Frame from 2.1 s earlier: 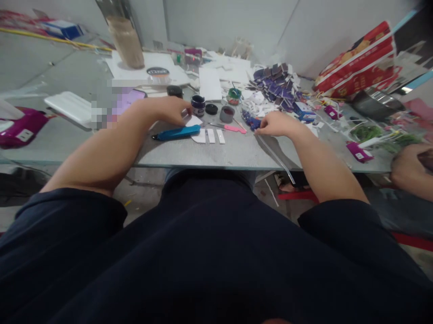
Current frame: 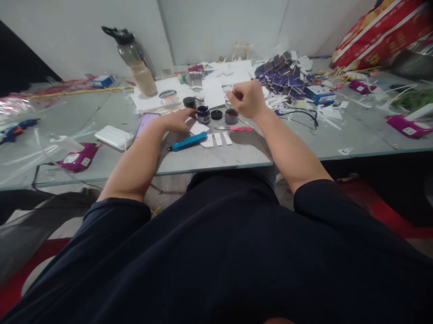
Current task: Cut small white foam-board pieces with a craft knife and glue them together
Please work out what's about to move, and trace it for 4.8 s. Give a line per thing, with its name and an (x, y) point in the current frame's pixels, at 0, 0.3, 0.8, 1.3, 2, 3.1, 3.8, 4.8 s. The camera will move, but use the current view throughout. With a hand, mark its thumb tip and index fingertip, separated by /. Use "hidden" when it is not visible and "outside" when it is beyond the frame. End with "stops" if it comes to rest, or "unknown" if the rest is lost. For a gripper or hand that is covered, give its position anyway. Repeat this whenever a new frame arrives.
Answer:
white foam-board rectangle: hidden (197, 123) (205, 107) (207, 107) (206, 108) (185, 127) stops
small white foam-board strip: hidden hidden hidden hidden hidden (219, 91) (230, 99) (233, 128)
right hand: (222, 97)/(229, 103) (220, 98)/(228, 103) (206, 107)/(214, 108) (203, 102)/(217, 106) (200, 109)/(217, 108) (217, 97)/(222, 99) (229, 106)/(233, 99) (227, 130)/(232, 123)

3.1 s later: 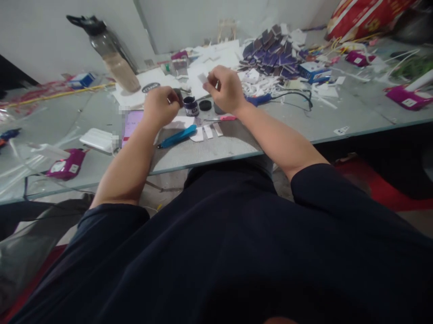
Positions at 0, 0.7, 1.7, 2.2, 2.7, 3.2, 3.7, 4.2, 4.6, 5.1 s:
small white foam-board strip: (204, 79) (217, 87) (224, 119) (225, 126) (225, 128) stops
left hand: (179, 104)/(180, 103) (197, 122)/(200, 113) (216, 137)/(219, 117) (217, 137)/(218, 118) (218, 136)/(217, 126) (218, 137)/(219, 116) (217, 138)/(220, 113) stops
right hand: (203, 86)/(208, 88) (217, 95)/(220, 87) (219, 121)/(223, 113) (216, 125)/(221, 121) (225, 137)/(226, 126) (228, 135)/(221, 125) stops

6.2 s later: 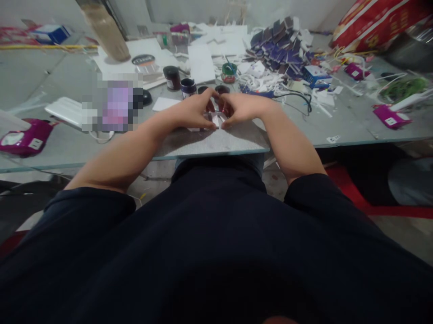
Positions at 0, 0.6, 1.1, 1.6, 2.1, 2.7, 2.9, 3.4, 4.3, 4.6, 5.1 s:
left hand: (213, 131)/(219, 100) (213, 130)/(219, 100) (212, 131)/(219, 103) (212, 133)/(222, 106) (214, 133)/(222, 107) (215, 132)/(220, 106) (215, 133)/(221, 106) (221, 135)/(221, 107) (217, 133)/(221, 106) stops
right hand: (221, 131)/(219, 112) (224, 124)/(226, 120) (226, 127)/(224, 114) (222, 124)/(224, 111) (221, 132)/(223, 112) (222, 130)/(219, 113) (223, 130)/(218, 113) (222, 132)/(219, 115) (226, 127)/(222, 114) (221, 129)/(225, 118) (222, 125)/(222, 119)

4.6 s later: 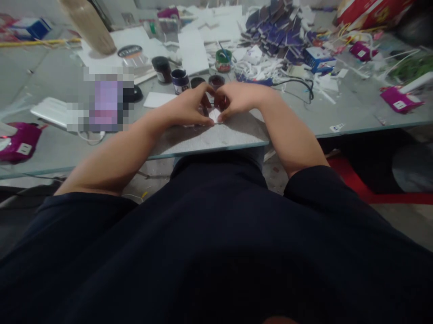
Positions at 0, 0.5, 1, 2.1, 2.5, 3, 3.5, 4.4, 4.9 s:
small white foam-board strip: (217, 114) (218, 116) (221, 109) (226, 102) (226, 102) (232, 99) (234, 105) (234, 69) (227, 56)
left hand: (214, 126)/(215, 97) (214, 126)/(215, 99) (217, 127)/(216, 97) (210, 125)/(215, 103) (213, 125)/(211, 115) (209, 126)/(214, 95) (214, 127)/(215, 99) (211, 125)/(213, 104) (214, 126)/(213, 102)
right hand: (218, 123)/(220, 111) (218, 118)/(218, 112) (221, 118)/(221, 99) (232, 106)/(231, 96) (232, 106)/(232, 96) (230, 96)/(233, 93) (235, 118)/(229, 99) (225, 76)/(231, 72) (228, 57)/(223, 57)

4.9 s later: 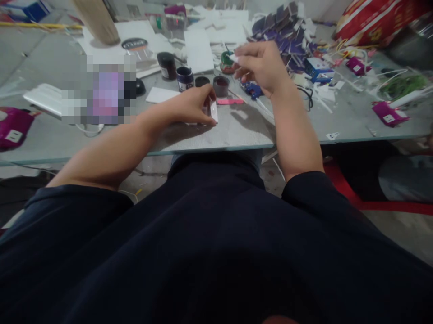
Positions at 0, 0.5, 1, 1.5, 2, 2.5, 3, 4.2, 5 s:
small white foam-board strip: (214, 112) (213, 108) (212, 107) (214, 106) (215, 107) (215, 107) (216, 106) stops
small white foam-board strip: (234, 59) (228, 92) (223, 106) (221, 106) (221, 106) (222, 106) (221, 104) (227, 111) (222, 102)
left hand: (216, 126)/(216, 102) (213, 123)/(214, 100) (212, 122)/(213, 98) (213, 121)/(212, 99) (214, 122)/(214, 100) (212, 121)/(214, 100) (212, 120)/(214, 98) stops
right hand: (235, 59)/(230, 59) (223, 102)/(220, 85) (212, 116)/(215, 106) (208, 115)/(213, 104) (209, 115)/(215, 105) (212, 116)/(218, 104) (209, 114)/(219, 102) (219, 117)/(224, 102) (213, 114)/(226, 104)

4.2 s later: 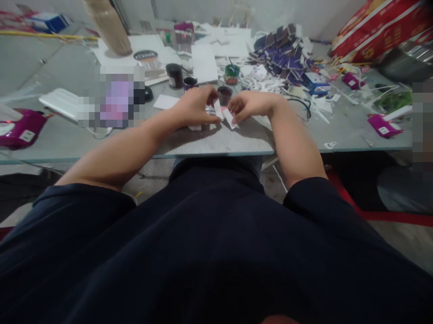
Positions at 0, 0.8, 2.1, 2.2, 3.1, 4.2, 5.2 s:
small white foam-board strip: (219, 110) (219, 111) (219, 111) (220, 111) (221, 121) (222, 122) (217, 122)
small white foam-board strip: (229, 118) (225, 110) (225, 110) (225, 110) (226, 120) (227, 123) (223, 121)
left hand: (215, 122)/(219, 102) (217, 124)/(218, 106) (216, 124)/(218, 106) (216, 125)/(218, 107) (217, 131)/(221, 116) (207, 114)/(214, 107) (213, 133)/(213, 112)
right hand: (221, 123)/(226, 110) (216, 121)/(229, 111) (216, 120)/(230, 111) (217, 120)/(231, 112) (221, 126)/(220, 116) outside/(278, 36) (217, 136)/(209, 108)

